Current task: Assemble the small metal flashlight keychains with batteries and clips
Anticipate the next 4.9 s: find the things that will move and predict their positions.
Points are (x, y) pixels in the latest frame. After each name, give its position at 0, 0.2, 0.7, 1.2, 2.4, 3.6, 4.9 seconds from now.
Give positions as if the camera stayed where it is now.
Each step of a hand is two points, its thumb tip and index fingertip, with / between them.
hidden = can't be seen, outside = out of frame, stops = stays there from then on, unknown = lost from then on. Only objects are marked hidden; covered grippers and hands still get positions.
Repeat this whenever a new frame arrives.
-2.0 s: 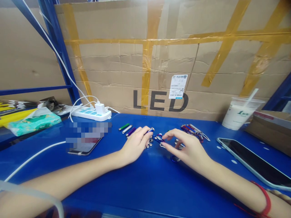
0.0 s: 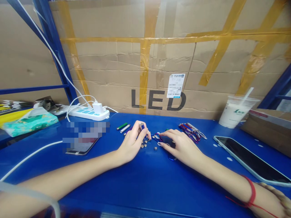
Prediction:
blue metal flashlight barrel: (143, 127) (138, 126) (147, 134) (147, 135) (147, 137) (150, 140) (150, 144)
left hand: (147, 127)/(147, 131) (144, 125)/(144, 129) (151, 141)/(150, 135) (151, 139)/(149, 139) (153, 137)/(152, 139) (155, 140)/(156, 143) (153, 144)/(154, 148)
right hand: (161, 143)/(158, 137) (161, 143)/(158, 135) (159, 144)/(156, 139) (159, 143)/(156, 140) (159, 137)/(155, 135) (158, 136)/(157, 135) (151, 147)/(155, 148)

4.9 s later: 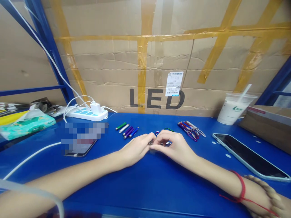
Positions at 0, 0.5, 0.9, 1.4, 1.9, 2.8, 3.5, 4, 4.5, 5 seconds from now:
blue metal flashlight barrel: (150, 144) (149, 143) (150, 141) (150, 140) (151, 138) (151, 140) (153, 142) (153, 143) (153, 142) (153, 144)
left hand: (152, 144)/(153, 147) (153, 143)/(153, 145) (152, 144)/(157, 145) (154, 143)/(160, 145) (153, 140)/(159, 135) (153, 141)/(155, 141) (155, 143)/(160, 143) (155, 144)/(159, 143) (155, 144)/(160, 141) (156, 146)/(156, 146)
right hand: (150, 147)/(155, 148) (151, 145)/(151, 143) (154, 142)/(151, 141) (157, 142)/(153, 142) (158, 139)/(158, 140) (159, 139)/(160, 140) (158, 142)/(160, 143) (160, 141)/(159, 142) (161, 142)/(159, 143) (157, 144)/(162, 148)

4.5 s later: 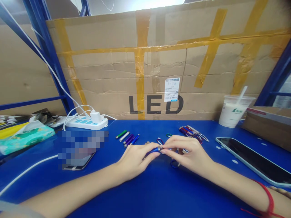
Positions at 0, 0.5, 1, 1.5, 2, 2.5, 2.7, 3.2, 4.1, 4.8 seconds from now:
blue metal flashlight barrel: (155, 150) (155, 153) (158, 157) (155, 153) (154, 151) (153, 149) (147, 145) (141, 142) (148, 142) (147, 145)
small silver button battery: (160, 148) (160, 150) (162, 156) (161, 152) (160, 150) hidden hidden hidden hidden hidden
left hand: (157, 153)/(162, 149) (158, 155)/(159, 154) (161, 160)/(157, 157) (160, 156)/(159, 153) (158, 153)/(159, 151) (154, 150)/(155, 150) (150, 144)/(151, 145) (147, 138)/(146, 137) (151, 141)/(150, 142) (150, 140)/(145, 149)
right hand: (163, 150)/(161, 152) (159, 152)/(164, 156) (158, 159)/(166, 164) (159, 157)/(163, 158) (160, 150)/(161, 152) (161, 149)/(160, 151) (163, 146)/(160, 147) (160, 173)/(150, 148) (162, 158)/(151, 154) (160, 161)/(151, 152)

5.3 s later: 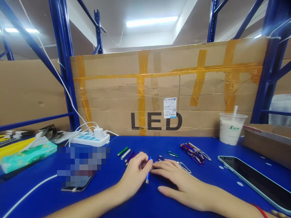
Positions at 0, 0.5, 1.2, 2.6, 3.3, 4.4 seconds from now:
small silver button battery: hidden (154, 172) hidden (162, 173) (161, 172) (158, 165)
left hand: (152, 158)/(146, 168) (153, 159)/(147, 169) (153, 160)/(147, 169) (154, 161)/(149, 170) (154, 161)/(149, 170) (159, 168)/(158, 168)
right hand: (160, 190)/(149, 172) (162, 185)/(152, 179) (164, 179)/(162, 181) (168, 172)/(161, 173) (167, 173)/(158, 174) (164, 168)/(159, 168)

